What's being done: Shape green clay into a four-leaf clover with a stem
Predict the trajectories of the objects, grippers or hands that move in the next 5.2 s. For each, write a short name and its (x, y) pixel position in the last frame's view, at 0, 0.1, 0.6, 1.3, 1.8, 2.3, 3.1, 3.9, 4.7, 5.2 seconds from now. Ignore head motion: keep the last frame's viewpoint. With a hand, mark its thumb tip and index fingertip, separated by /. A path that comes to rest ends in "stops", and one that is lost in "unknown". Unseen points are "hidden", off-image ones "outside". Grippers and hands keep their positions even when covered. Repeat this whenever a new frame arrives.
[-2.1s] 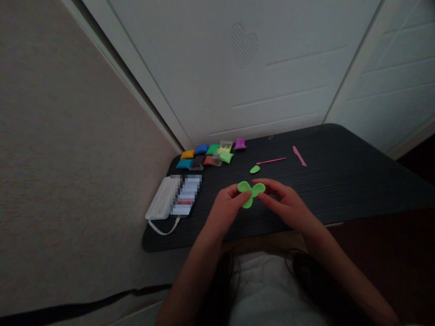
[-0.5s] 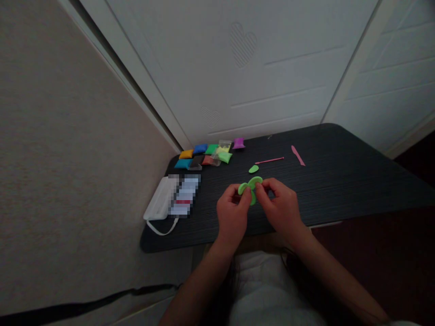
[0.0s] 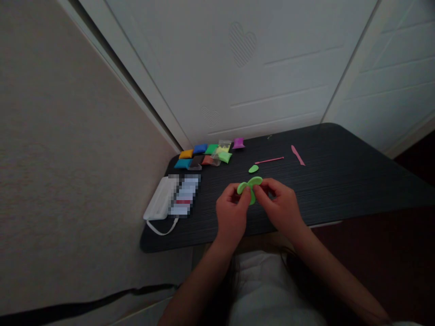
right hand: (257, 189)/(254, 189) (257, 188)/(255, 191) (261, 187)/(256, 186) (263, 187)/(261, 188) (264, 187)/(262, 183) (264, 187)/(262, 185) (262, 191)/(259, 188) (261, 193)/(258, 192) (259, 194)/(254, 189) (259, 194)/(254, 189)

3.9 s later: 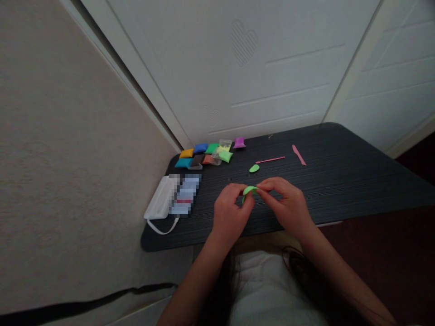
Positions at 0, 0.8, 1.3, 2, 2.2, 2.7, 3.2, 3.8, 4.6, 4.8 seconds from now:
green three-leaf clay clover: (249, 190) (251, 192) (251, 192) (250, 188) (251, 189) (250, 188) (250, 188) (252, 191) (261, 220) (263, 220)
left hand: (249, 195)/(252, 194) (251, 197)/(254, 196) (251, 196)/(253, 195) (248, 193)/(248, 194) (248, 193)/(249, 194) (246, 193)/(246, 194) (247, 193)/(247, 195) (249, 197)/(250, 190) (253, 219)/(256, 211) (255, 219)/(257, 211)
right hand: (262, 192)/(258, 191) (260, 194)/(255, 189) (260, 194)/(255, 189) (264, 189)/(261, 184) (265, 189)/(262, 189) (265, 189)/(262, 185) (266, 188)/(262, 184) (268, 192)/(268, 182) (277, 216)/(281, 214) (274, 216)/(275, 209)

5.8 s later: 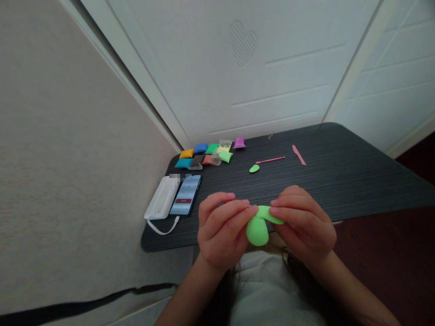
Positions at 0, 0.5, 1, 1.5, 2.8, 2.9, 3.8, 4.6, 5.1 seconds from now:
green three-leaf clay clover: (260, 223) (261, 219) (260, 218) (258, 208) (257, 192) (257, 192) (255, 191) (251, 188) (249, 194)
left hand: (253, 217)/(256, 210) (253, 213)/(258, 207) (255, 212)/(258, 206) (257, 207)/(257, 202) (253, 199)/(258, 193) (253, 199)/(258, 193) (253, 196)/(257, 191) (248, 192)/(250, 190) (251, 194)/(253, 194)
right hand: (274, 221)/(273, 215) (271, 215)/(270, 206) (271, 214)/(264, 208) (267, 209)/(259, 199) (261, 195)/(257, 193) stops

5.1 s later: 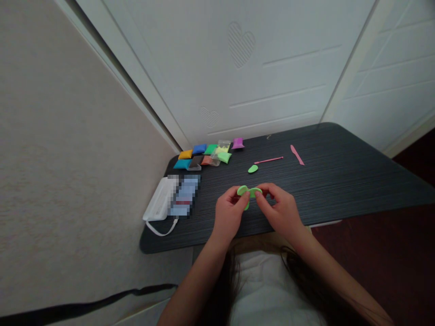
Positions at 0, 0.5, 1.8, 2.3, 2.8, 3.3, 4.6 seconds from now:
green three-leaf clay clover: (247, 194) (246, 195) (231, 179) (234, 180) stops
single green clay leaf: (253, 168) (253, 168) (245, 173) (245, 175) (244, 177) stops
left hand: (250, 194)/(252, 194) (249, 193)/(250, 194) (233, 180)/(233, 179) (235, 182)/(236, 180) (236, 182)/(236, 179) (234, 181)/(234, 179) (237, 183)/(238, 182)
right hand: (260, 195)/(256, 192) (258, 193)/(254, 190) (247, 175)/(243, 173) (245, 177)/(242, 176) (243, 179)/(240, 177) (243, 184)/(236, 176) (244, 181)/(237, 178)

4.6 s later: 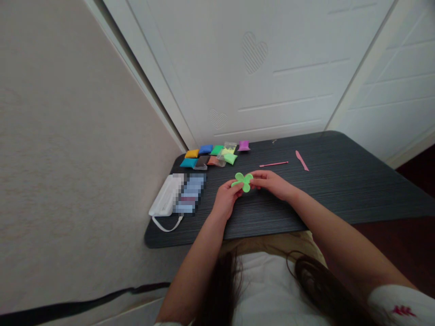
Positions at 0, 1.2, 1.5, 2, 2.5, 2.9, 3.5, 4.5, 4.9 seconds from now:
right hand: (251, 182)/(244, 179) (249, 184)/(246, 184) (252, 180)/(249, 179) (254, 180)/(253, 171) (247, 185)/(245, 180) (248, 184)/(247, 183) stops

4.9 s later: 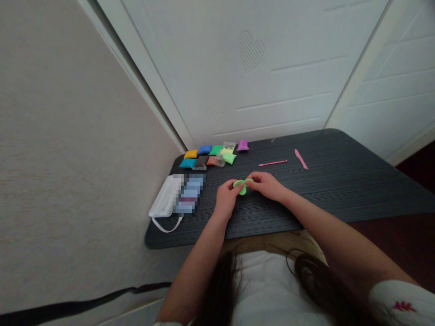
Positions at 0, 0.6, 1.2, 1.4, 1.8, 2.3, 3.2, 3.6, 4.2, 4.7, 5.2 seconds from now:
green three-leaf clay clover: (243, 186) (245, 188) (259, 208) (258, 214) (267, 199) (259, 199) (264, 207) (269, 227) (273, 244) (272, 250) (276, 254)
left hand: (244, 185)/(244, 184) (246, 185)/(247, 185) (247, 197)/(246, 196) (249, 201)/(247, 204) (274, 216)/(256, 184) (257, 203)/(250, 185) (258, 213)/(260, 198) (264, 229)/(264, 223) (267, 251)/(266, 243) (270, 250)/(269, 237) unknown
right hand: (247, 183)/(247, 185) (248, 190)/(245, 184) (259, 215)/(255, 199) (261, 212)/(257, 206) (270, 198)/(269, 197) (263, 201)/(261, 200) (268, 210)/(267, 200) (274, 234)/(281, 225) (292, 254)/(292, 258) (279, 248)/(284, 239) (284, 244)/(286, 237)

